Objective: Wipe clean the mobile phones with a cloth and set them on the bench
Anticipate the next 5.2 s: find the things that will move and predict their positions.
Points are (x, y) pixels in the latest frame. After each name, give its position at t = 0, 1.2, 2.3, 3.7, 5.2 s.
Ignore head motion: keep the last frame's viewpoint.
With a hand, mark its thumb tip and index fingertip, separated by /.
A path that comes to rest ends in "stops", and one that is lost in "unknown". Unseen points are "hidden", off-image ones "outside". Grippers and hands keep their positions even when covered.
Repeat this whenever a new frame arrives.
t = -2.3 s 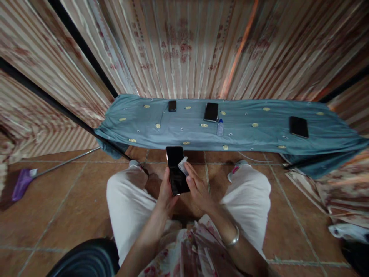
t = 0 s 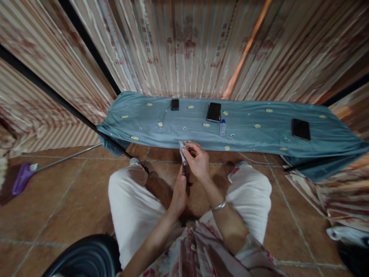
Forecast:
flip phone with brown checkered case: hidden (185, 185) (171, 175) (169, 167) hidden
small pale grey cleaning cloth: (183, 151) (191, 161) (189, 206) (167, 195) (176, 179)
right hand: (184, 148)/(184, 145) (192, 158)/(187, 154) (189, 198)/(180, 200) (173, 197)/(161, 190) (181, 182)/(173, 172)

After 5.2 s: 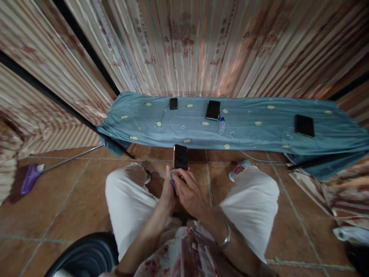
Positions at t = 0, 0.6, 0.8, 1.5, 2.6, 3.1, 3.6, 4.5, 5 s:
flip phone with brown checkered case: hidden (185, 175) (185, 174) (171, 164) (176, 167) (184, 178) (182, 183) (188, 190) (186, 185)
small pale grey cleaning cloth: (172, 178) (188, 153) (191, 154) (183, 186) (172, 184) (181, 160) (176, 164) (184, 160) (199, 161)
right hand: (178, 182)/(169, 172) (191, 153)/(183, 145) (195, 153)/(189, 146) (184, 178)/(178, 186) (177, 192)/(171, 175) (182, 170)/(181, 153) (179, 173)/(172, 161) (185, 157)/(184, 166) (198, 153)/(194, 160)

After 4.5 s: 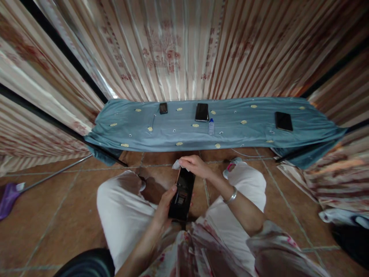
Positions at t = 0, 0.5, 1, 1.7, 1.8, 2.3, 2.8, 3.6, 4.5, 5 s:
flip phone with brown checkered case: (182, 193) (180, 189) (178, 182) (182, 176) (183, 174) (177, 171) (176, 176) (177, 176) (174, 177) (175, 183)
small pale grey cleaning cloth: (177, 164) (191, 163) (184, 173) (189, 171) (189, 170) (181, 169) (176, 167) (181, 158) (183, 163) (181, 162)
left hand: (179, 186)/(186, 185) (174, 183)/(182, 182) (170, 179)/(175, 180) (190, 192)/(175, 169) (192, 193)/(175, 168) (178, 177)/(178, 175) (171, 175)/(174, 174) (173, 177)/(180, 177) (167, 178)/(177, 175) (170, 188)/(178, 188)
right hand: (178, 161)/(177, 169) (189, 156)/(186, 163) (185, 166)/(180, 170) (191, 164)/(188, 164) (190, 164)/(187, 163) (181, 176)/(175, 168) (177, 177)/(175, 159) (184, 164)/(179, 153) (186, 170)/(181, 160) (183, 169)/(179, 156)

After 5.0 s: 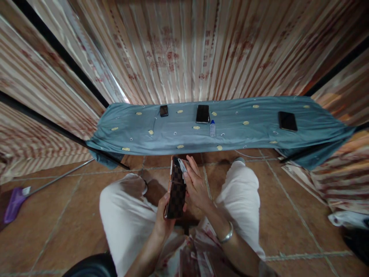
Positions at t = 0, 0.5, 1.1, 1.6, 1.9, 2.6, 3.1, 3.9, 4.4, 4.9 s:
flip phone with brown checkered case: (176, 189) (168, 192) (166, 189) (168, 197) (168, 197) (161, 194) (167, 197) (167, 186) (171, 196) (170, 193)
small pale grey cleaning cloth: (182, 166) (170, 170) (175, 169) (172, 168) (170, 167) (174, 174) (176, 170) (161, 188) (167, 164) (163, 177)
left hand: (171, 194)/(179, 194) (163, 194)/(172, 196) (158, 195)/(172, 193) (161, 201)/(175, 201) (160, 202)/(173, 203) (151, 199)/(167, 192) (158, 205)/(175, 204) (156, 194)/(163, 189) (165, 195)/(175, 198) unknown
right hand: (185, 173)/(180, 160) (175, 177)/(167, 164) (180, 177)/(174, 163) (177, 177)/(171, 162) (174, 176)/(167, 162) (178, 182)/(171, 169) (180, 178)/(174, 164) (167, 204)/(160, 183) (172, 175)/(165, 159) (171, 186)/(161, 170)

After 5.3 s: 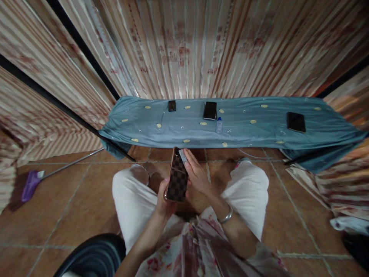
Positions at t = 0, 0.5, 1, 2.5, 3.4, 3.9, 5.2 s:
flip phone with brown checkered case: (178, 176) (173, 163) (174, 163) (176, 169) (181, 172) (173, 165) (178, 176)
small pale grey cleaning cloth: (183, 156) (171, 165) (171, 175) (166, 171) (190, 155) (187, 169) (170, 162)
left hand: (172, 176)/(182, 174) (168, 165)/(177, 162) (168, 163)/(179, 160) (171, 179)/(174, 182) (173, 176)/(181, 176) unknown
right hand: (186, 163)/(183, 149) (172, 179)/(168, 160) (176, 186)/(165, 175) (171, 184)/(164, 166) (189, 153)/(182, 151) (181, 173)/(177, 167) (169, 179)/(168, 157)

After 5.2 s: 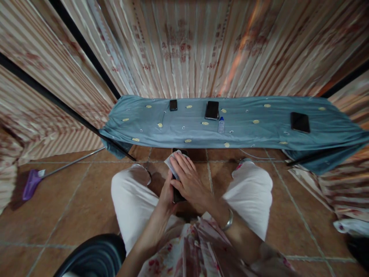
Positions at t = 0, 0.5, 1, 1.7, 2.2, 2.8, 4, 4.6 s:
flip phone with brown checkered case: (179, 177) (181, 180) (171, 164) (170, 170) (173, 166) (172, 166) hidden hidden
small pale grey cleaning cloth: (171, 162) (176, 155) (164, 182) (177, 173) (168, 176) (169, 177) (170, 170) (171, 158)
left hand: (172, 169)/(176, 165) (174, 168)/(183, 169) (161, 166)/(167, 159) (159, 168)/(165, 161) (170, 195)/(163, 175) (165, 173)/(169, 170) unknown
right hand: (170, 179)/(170, 157) (174, 169)/(176, 148) (162, 210)/(162, 180) (174, 191)/(176, 168) (165, 199)/(165, 173) (169, 189)/(167, 172) (165, 188)/(162, 169) (173, 162)/(167, 154)

